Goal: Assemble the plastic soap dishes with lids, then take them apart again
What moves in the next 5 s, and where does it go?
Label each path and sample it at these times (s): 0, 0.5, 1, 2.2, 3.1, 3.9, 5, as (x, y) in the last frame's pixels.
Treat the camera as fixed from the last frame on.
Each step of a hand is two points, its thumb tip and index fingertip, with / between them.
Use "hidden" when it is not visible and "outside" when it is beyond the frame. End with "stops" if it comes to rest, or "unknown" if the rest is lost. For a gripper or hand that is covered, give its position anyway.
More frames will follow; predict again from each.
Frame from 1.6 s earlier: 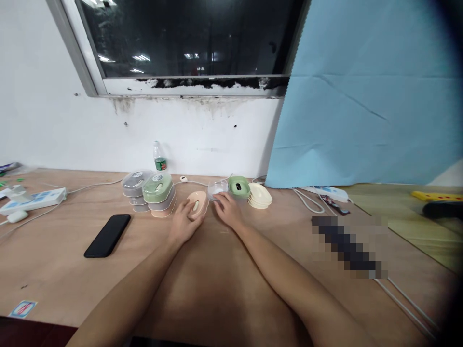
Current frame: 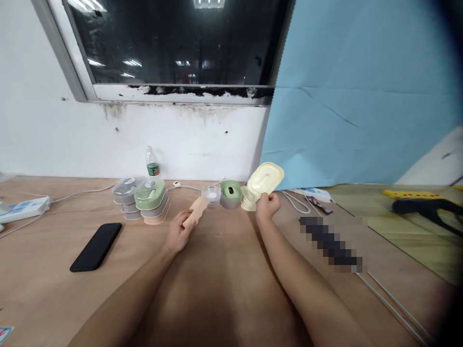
peach soap dish tray: (196, 211) (199, 212) (201, 213) (205, 215) (205, 215) (218, 198) (231, 186)
cream soap dish base: (265, 179) (271, 182) (278, 183) (250, 192) (250, 193) stops
left hand: (194, 219)/(197, 218) (197, 222)/(198, 219) (198, 224)/(200, 219) (202, 228)/(202, 222) (201, 227)/(202, 220) (190, 225)/(197, 214) (179, 213)/(172, 202)
right hand: (265, 196)/(266, 199) (275, 198)/(276, 202) (280, 199)/(281, 203) (246, 198)/(248, 192) (252, 195)/(253, 191) (231, 201)/(231, 199) (236, 197)/(239, 190)

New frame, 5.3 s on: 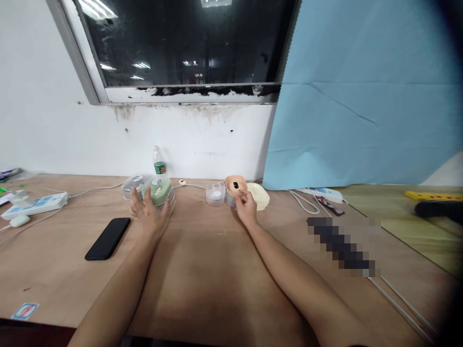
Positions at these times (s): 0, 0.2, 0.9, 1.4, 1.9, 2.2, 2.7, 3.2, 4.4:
clear plastic lid: (157, 184) (157, 185) (192, 195) (207, 215) (203, 203) (213, 193) stops
green soap dish tray: (158, 193) (158, 192) (190, 203) (205, 226) (200, 238) (200, 238) (200, 238) (200, 238) (204, 217)
cream soap dish base: hidden hidden hidden (208, 238) (201, 253) (201, 253) (201, 253) (201, 253) (205, 225)
left hand: (169, 200)/(150, 188) (169, 201)/(156, 191) (192, 215)/(186, 205) (203, 227)/(201, 213) (191, 212)/(183, 197) (192, 212)/(190, 202) (193, 213)/(194, 208) (194, 213)/(195, 209) (201, 224)/(197, 206)
right hand: (237, 197)/(238, 191) (234, 198)/(234, 195) (226, 203)/(224, 200) (217, 210)/(214, 208) (214, 204)/(217, 210) (220, 196)/(218, 201) (212, 203)/(213, 199) (213, 204)/(214, 194) (214, 216)/(212, 213)

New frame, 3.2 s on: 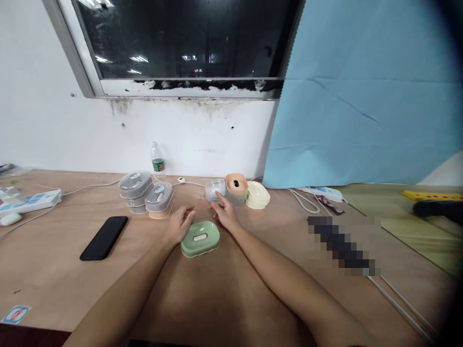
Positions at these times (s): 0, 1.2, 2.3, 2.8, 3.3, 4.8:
green soap dish tray: (200, 237) (204, 216) (195, 220) (235, 175) (236, 178) (236, 180)
cream soap dish base: (200, 253) (205, 225) (208, 241) (208, 241) (211, 236) (275, 181)
left hand: (194, 212)/(195, 208) (201, 223)/(197, 205) (180, 202)/(182, 203) (196, 216)/(197, 210) (210, 252)/(212, 224) (171, 202)/(165, 192)
right hand: (213, 203)/(214, 193) (214, 215)/(212, 212) (208, 235)/(205, 223) (238, 192)/(239, 190) (241, 189)/(242, 184) (280, 189)/(284, 190)

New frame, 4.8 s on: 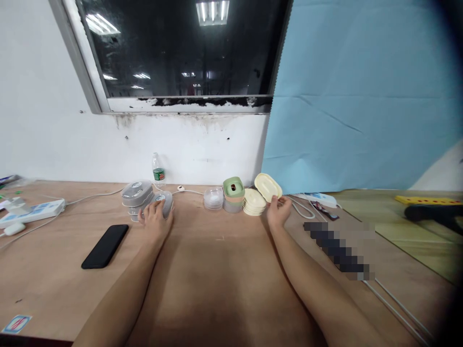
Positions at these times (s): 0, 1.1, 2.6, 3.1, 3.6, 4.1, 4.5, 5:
cream soap dish base: (268, 188) (253, 197) (252, 197) (252, 197) (252, 197) (252, 197) (252, 197) hidden
clear plastic lid: (162, 199) (164, 200) (205, 192) (209, 193) stops
gray soap dish tray: (164, 205) (165, 206) (205, 230) (205, 231) (202, 223) (190, 213) (199, 217) (200, 218)
left hand: (170, 210)/(164, 200) (170, 210)/(163, 202) (210, 244)/(206, 222) (208, 250)/(207, 225) (201, 232)/(202, 219) (189, 219)/(190, 212) (198, 227)/(198, 216) (199, 228)/(198, 217)
right hand: (274, 195)/(279, 197) (255, 200)/(258, 198) (210, 198)/(202, 194) (210, 207)/(205, 202) (219, 218)/(214, 210) (244, 201)/(246, 203) (298, 189)/(309, 187) (259, 203)/(256, 197)

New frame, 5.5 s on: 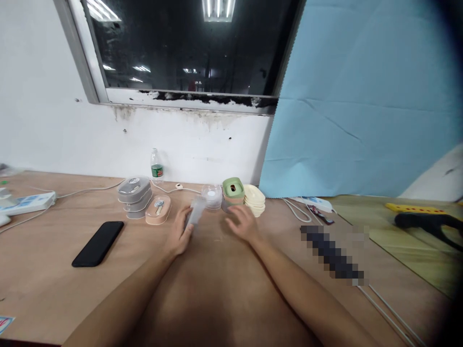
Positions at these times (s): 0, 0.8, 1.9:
gray soap dish tray: (195, 213) (233, 181) (231, 186)
clear plastic lid: (158, 205) (159, 203) (190, 208)
peach soap dish tray: (158, 212) (158, 211) (171, 221)
left hand: (192, 224)/(193, 209) (180, 218)/(171, 207) (187, 220)/(190, 205)
right hand: (228, 219)/(227, 209) (236, 192)/(229, 188) (198, 231)/(188, 224)

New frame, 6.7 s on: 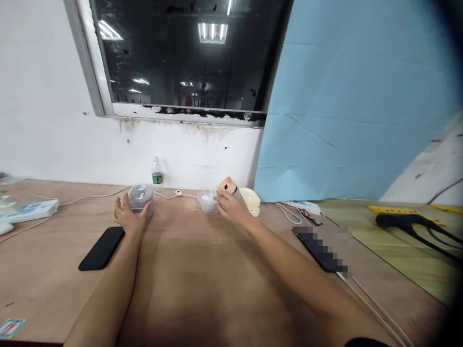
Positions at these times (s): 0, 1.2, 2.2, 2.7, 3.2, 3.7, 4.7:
clear plastic lid: (141, 192) (206, 223) (192, 218) (192, 212) (205, 198) stops
gray soap dish tray: (141, 199) (206, 229) (196, 236) (194, 241) (201, 234) (195, 221) (197, 220)
cream soap dish base: hidden hidden (198, 247) (195, 252) (206, 241) (201, 241) (203, 237)
left hand: (149, 203)/(126, 195) (209, 246)/(200, 213) (194, 223)/(188, 214) (190, 223)/(186, 206) (206, 249)/(202, 226) (199, 230)/(193, 213) (189, 223)/(191, 210)
right hand: (217, 204)/(213, 199) (216, 223)/(217, 212) (210, 232)/(207, 227) (194, 231)/(188, 224) (206, 201)/(203, 201) (206, 224)/(206, 215) (195, 251)/(195, 229)

